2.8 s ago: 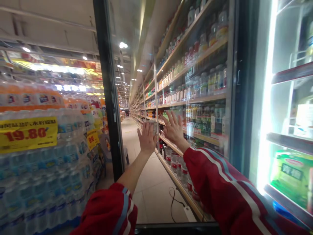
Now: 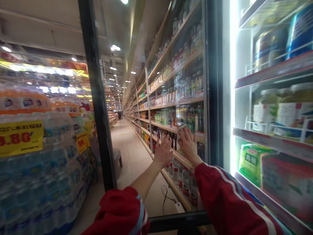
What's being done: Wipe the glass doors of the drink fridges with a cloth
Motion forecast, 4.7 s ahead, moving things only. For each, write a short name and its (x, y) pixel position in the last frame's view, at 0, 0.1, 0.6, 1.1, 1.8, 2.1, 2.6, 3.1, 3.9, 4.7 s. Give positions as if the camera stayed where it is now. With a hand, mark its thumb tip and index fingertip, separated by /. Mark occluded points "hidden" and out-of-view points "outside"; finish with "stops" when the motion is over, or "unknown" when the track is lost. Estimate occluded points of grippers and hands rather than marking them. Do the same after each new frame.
small grey cloth: (183, 133) (191, 132) (203, 135) (188, 136) (177, 132) (169, 133) (157, 132) (156, 131) (151, 132) (149, 130)
left hand: (172, 151)/(172, 139) (174, 151)/(174, 140) (184, 152)/(184, 140) (174, 152)/(174, 141) (159, 152)/(159, 141) (153, 149)/(153, 138) (143, 147)/(143, 136) (139, 148)/(138, 137) (134, 147)/(133, 136) (127, 147)/(124, 137)
right hand: (181, 140)/(178, 132) (187, 139)/(186, 130) (199, 140)/(201, 131) (187, 143)/(184, 135) (173, 140)/(172, 132) (166, 141)/(163, 133) (157, 140)/(154, 132) (154, 137)/(152, 129) (149, 139)/(145, 131) (146, 137)/(143, 130)

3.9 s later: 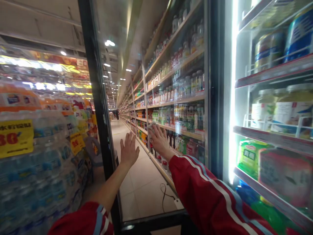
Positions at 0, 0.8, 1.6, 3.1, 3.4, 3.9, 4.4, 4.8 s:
small grey cloth: (154, 130) (152, 128) (134, 140) (137, 144) (148, 143) (159, 146) (168, 147) (173, 153)
left hand: (137, 146)/(136, 135) (130, 146)/(126, 136) (125, 151)/(122, 141) (126, 158)/(124, 146) (136, 164)/(135, 151) (148, 167)/(147, 154) (156, 167)/(156, 154) (165, 167)/(166, 156)
right hand: (152, 138)/(148, 130) (149, 136)/(146, 129) (135, 147)/(129, 141) (138, 152)/(132, 146) (148, 152)/(144, 145) (157, 154)/(154, 146) (166, 154)/(163, 146) (171, 159)/(169, 151)

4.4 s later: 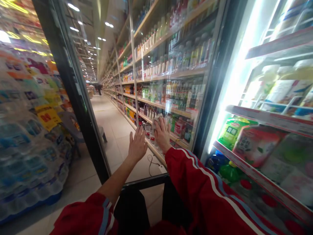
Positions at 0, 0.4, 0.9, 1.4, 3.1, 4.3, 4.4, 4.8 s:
small grey cloth: (158, 123) (163, 129) (173, 125) (181, 130) (162, 135) (121, 141) (128, 141) (118, 140)
left hand: (146, 142)/(146, 130) (155, 142)/(156, 132) (164, 141)/(165, 131) (170, 143)/(173, 133) (164, 144)/(166, 138) (127, 149)/(128, 140) (129, 150)/(132, 141) (126, 147)/(126, 139)
right hand: (156, 130)/(154, 122) (161, 135)/(159, 127) (171, 132)/(169, 124) (179, 135)/(178, 128) (165, 143)/(165, 131) (144, 147)/(137, 140) (143, 147)/(136, 140) (146, 136)/(141, 128)

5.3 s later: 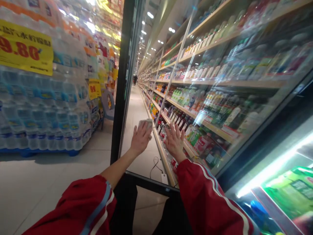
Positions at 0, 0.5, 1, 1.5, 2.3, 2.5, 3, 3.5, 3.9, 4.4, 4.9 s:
small grey cloth: (145, 126) (148, 125) (156, 118) (158, 114) (165, 115) (168, 114) (171, 120) (187, 126) (194, 129) (206, 133) (213, 138)
left hand: (148, 136)/(152, 128) (151, 135)/(154, 126) (158, 128)/(162, 119) (160, 125)/(164, 116) (167, 127)/(169, 116) (167, 125)/(168, 113) (157, 130)/(155, 118) (170, 132)/(172, 120) (181, 135)/(185, 123) (189, 139)/(194, 130) (196, 143)/(201, 133)
right hand: (167, 138)/(164, 129) (166, 138)/(164, 128) (175, 126)/(173, 115) (174, 126)/(172, 116) (175, 127)/(174, 116) (170, 126)/(166, 117) (169, 128)/(169, 122) (181, 133)/(183, 124) (187, 136)/(189, 127) (199, 139)/(203, 130) (207, 143)/(214, 134)

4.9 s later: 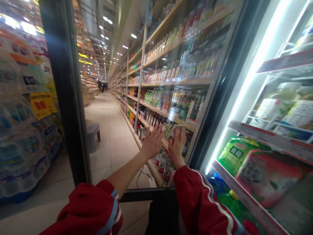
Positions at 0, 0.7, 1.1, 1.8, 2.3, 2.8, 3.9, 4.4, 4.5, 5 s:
small grey cloth: (177, 132) (180, 127) (183, 124) (165, 119) (158, 115) (153, 113) (136, 111) (126, 108) (120, 108) (101, 107)
left hand: (162, 141)/(165, 130) (166, 134)/(168, 123) (160, 128)/(163, 117) (153, 124)/(153, 112) (145, 121)/(144, 108) (138, 119)/(136, 107) (119, 119)/(117, 107) (106, 121)/(103, 107) (102, 120)/(100, 107) (88, 120)/(84, 105)
right hand: (173, 138)/(176, 128) (177, 133)/(179, 124) (180, 129)/(183, 120) (162, 127)/(162, 117) (154, 124)/(154, 114) (148, 121)/(148, 112) (135, 121)/(132, 112) (124, 118)/(120, 110) (120, 120)/(115, 111) (103, 118)/(96, 109)

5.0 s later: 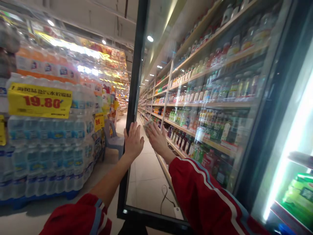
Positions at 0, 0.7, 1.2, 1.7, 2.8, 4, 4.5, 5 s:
small grey cloth: (150, 127) (142, 121) (164, 114) (175, 115) (174, 120) (155, 112) (156, 109) (180, 123)
left hand: (142, 137)/(141, 125) (137, 135)/(135, 124) (150, 135)/(148, 123) (158, 126)/(155, 115) (179, 127)/(178, 117) (161, 120)/(158, 108) (164, 116)/(159, 104) (183, 132)/(184, 118)
right hand: (150, 135)/(146, 128) (142, 131)/(137, 124) (159, 124)/(158, 117) (169, 122)/(169, 115) (184, 135)/(186, 126) (184, 135)/(184, 126) (183, 136)/(183, 126) (181, 132)/(182, 123)

